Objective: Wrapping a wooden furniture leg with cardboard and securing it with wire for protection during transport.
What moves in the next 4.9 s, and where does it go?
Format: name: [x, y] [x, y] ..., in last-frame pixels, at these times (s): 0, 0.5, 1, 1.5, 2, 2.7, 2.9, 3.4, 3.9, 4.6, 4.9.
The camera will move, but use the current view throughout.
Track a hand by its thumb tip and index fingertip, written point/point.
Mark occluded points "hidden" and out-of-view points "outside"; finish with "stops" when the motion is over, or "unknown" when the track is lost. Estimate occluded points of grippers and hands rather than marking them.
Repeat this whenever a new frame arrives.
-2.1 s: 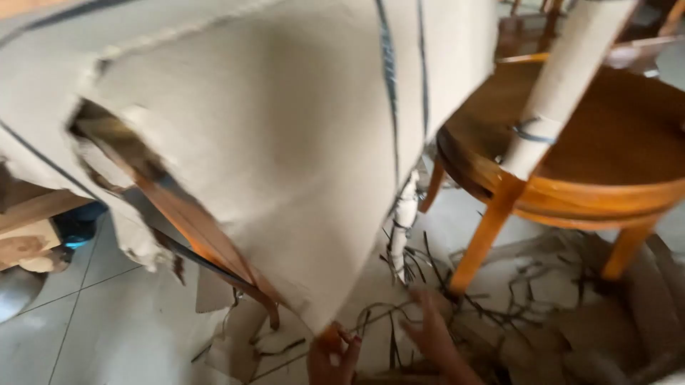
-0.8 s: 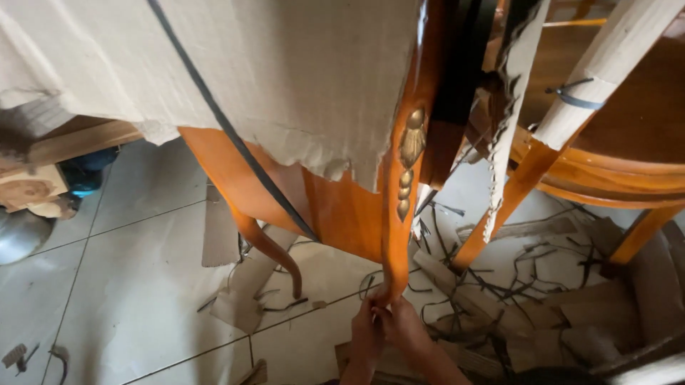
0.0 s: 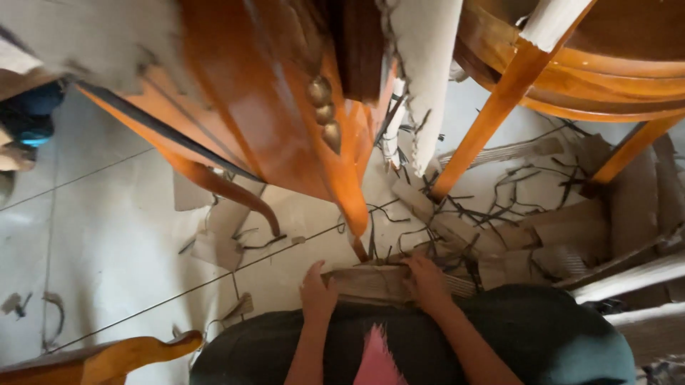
torn corrugated cardboard piece: [369, 283] [384, 283] [416, 250] [361, 256] [356, 243] [348, 249] [346, 247] [337, 250] [339, 251] [343, 254] [352, 245]
left hand: [331, 278]/[325, 262] [344, 269]/[347, 267] [407, 257]/[400, 233] [316, 232]/[319, 224] [330, 203]/[338, 203] [339, 203]/[337, 190] [334, 214]/[332, 198] [337, 208]/[345, 204] [340, 201]/[344, 189] [337, 203]/[335, 190] [338, 203]/[334, 190]
right hand: [406, 282]/[402, 263] [427, 267]/[423, 260] [443, 243]/[449, 241] [391, 227]/[393, 222] [376, 229]/[377, 209] [354, 231]/[356, 213] [353, 232]/[379, 199] [360, 224]/[361, 182] [370, 191]/[344, 176] [370, 198]/[368, 180] [415, 228]/[415, 217]

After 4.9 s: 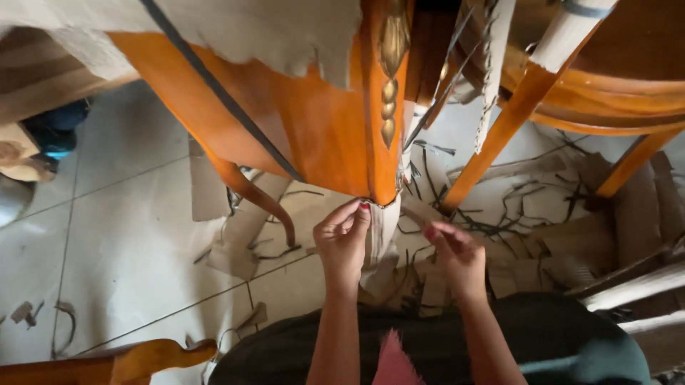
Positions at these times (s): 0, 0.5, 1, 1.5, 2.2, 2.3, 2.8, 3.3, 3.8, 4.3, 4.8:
torn corrugated cardboard piece: [381, 242] [387, 236] [388, 235] [381, 237] [380, 240] [379, 240] [377, 240] [383, 237] [385, 234] [384, 216] [372, 255]
black tie strip: hidden [411, 259] [450, 215] [438, 194] [405, 203] [404, 203] [400, 202] [373, 215] [375, 234] [396, 252] hidden
left hand: [364, 205]/[361, 194] [365, 207]/[363, 197] [376, 211]/[368, 197] [372, 204]/[352, 181] [373, 203]/[357, 197] [373, 202]/[357, 197] [374, 202]/[344, 174] [363, 215]/[363, 205] [378, 240]/[379, 238] [396, 262]/[411, 252] [502, 315]/[513, 313]
right hand: [432, 233]/[432, 223] [411, 259]/[412, 255] [473, 210]/[466, 215] [452, 181]/[444, 179] [405, 192]/[396, 191] [404, 192]/[396, 188] [396, 192]/[387, 198] [378, 220]/[373, 212] [380, 221]/[380, 204] [393, 225]/[394, 196] [398, 218]/[390, 199]

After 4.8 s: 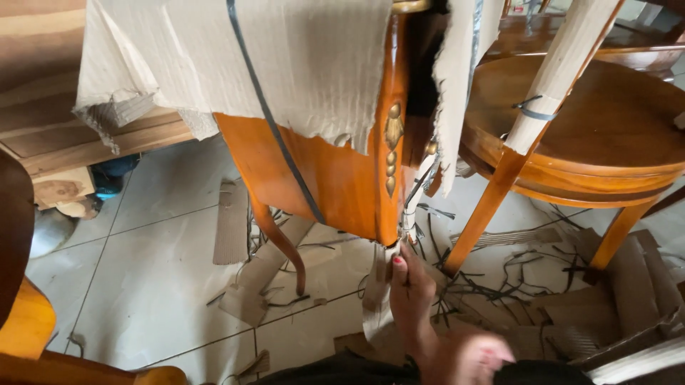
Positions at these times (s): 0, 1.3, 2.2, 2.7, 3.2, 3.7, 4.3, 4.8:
torn corrugated cardboard piece: [378, 291] [382, 283] [385, 256] [381, 291] [391, 297] [390, 302] [383, 296] [393, 296]
black tie strip: hidden [375, 261] [391, 265] [393, 265] [395, 265] [393, 266] [392, 269] [406, 268]
left hand: [493, 354]/[503, 354] [384, 252]/[376, 239] [388, 282]/[397, 274] [451, 323]/[459, 296] [386, 268]/[391, 262] [386, 267]/[387, 265] [394, 272]/[389, 266] [391, 267]/[399, 259]
right hand: [401, 259]/[395, 244] [373, 261]/[381, 257] [382, 260]/[381, 256] [406, 254]/[397, 237] [414, 251]/[400, 232] [386, 267]/[402, 240] [397, 283]/[405, 259] [424, 281]/[422, 272]

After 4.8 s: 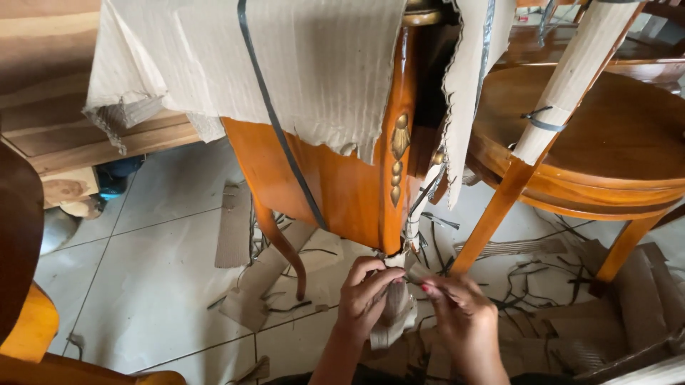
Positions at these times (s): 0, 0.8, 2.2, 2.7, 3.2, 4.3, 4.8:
black tie strip: [409, 277] [390, 272] [382, 272] [387, 272] stops
left hand: [393, 275]/[401, 268] [385, 273]/[388, 271] [377, 270]/[386, 270] [378, 270]/[387, 270] [378, 268]/[389, 267] [381, 270]/[389, 267] [375, 265]/[386, 268]
right hand: [426, 291]/[425, 281] [395, 278]/[402, 278] [397, 270]/[403, 269] [396, 266]/[398, 263] [401, 272]/[395, 261] [402, 272]/[394, 262] [431, 275]/[424, 275]

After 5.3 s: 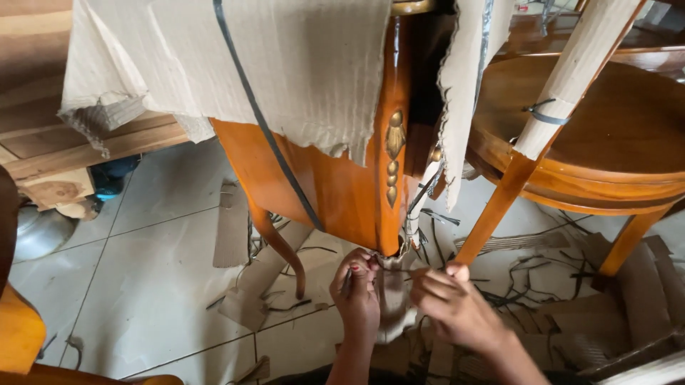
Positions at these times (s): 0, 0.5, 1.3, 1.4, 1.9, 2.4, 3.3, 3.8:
black tie strip: [394, 271] [383, 270] [383, 266] [380, 263] [380, 264] [387, 269] stops
left hand: [355, 265]/[369, 278] [364, 278]/[369, 265] [388, 279]/[389, 272] [382, 281]/[385, 276] [374, 268]/[374, 266] [384, 277]/[373, 267] [385, 276]/[370, 265] [386, 281]/[368, 261]
right hand: [429, 295]/[411, 307] [417, 273]/[404, 281] [395, 294]/[381, 297] [387, 290]/[377, 293] [395, 277]/[387, 272] [394, 276]/[392, 268] [395, 283]/[396, 268] [395, 280]/[393, 273]

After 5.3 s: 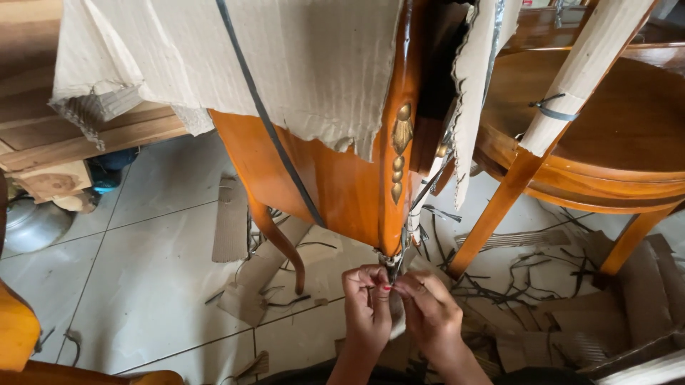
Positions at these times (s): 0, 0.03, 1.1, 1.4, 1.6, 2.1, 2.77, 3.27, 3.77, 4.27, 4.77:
black tie strip: hidden hidden hidden hidden hidden hidden hidden [435, 313] [421, 352] [426, 312] [406, 297]
left hand: [382, 283]/[375, 285] [382, 282]/[375, 285] [375, 274]/[376, 275] [369, 270]/[369, 266] [364, 283]/[365, 271] [384, 353]/[369, 377] outside [412, 382]/outside [413, 355]/[415, 372] [367, 303]/[362, 282] [372, 295]/[372, 287]
right hand: [400, 286]/[396, 282] [400, 286]/[397, 282] [411, 272]/[406, 269] [432, 255]/[429, 257] [438, 275]/[436, 267] [423, 352]/[423, 350] [452, 332]/[452, 327] [423, 335]/[429, 321] [428, 354]/[431, 347] [463, 304]/[452, 319] [397, 286]/[387, 281]

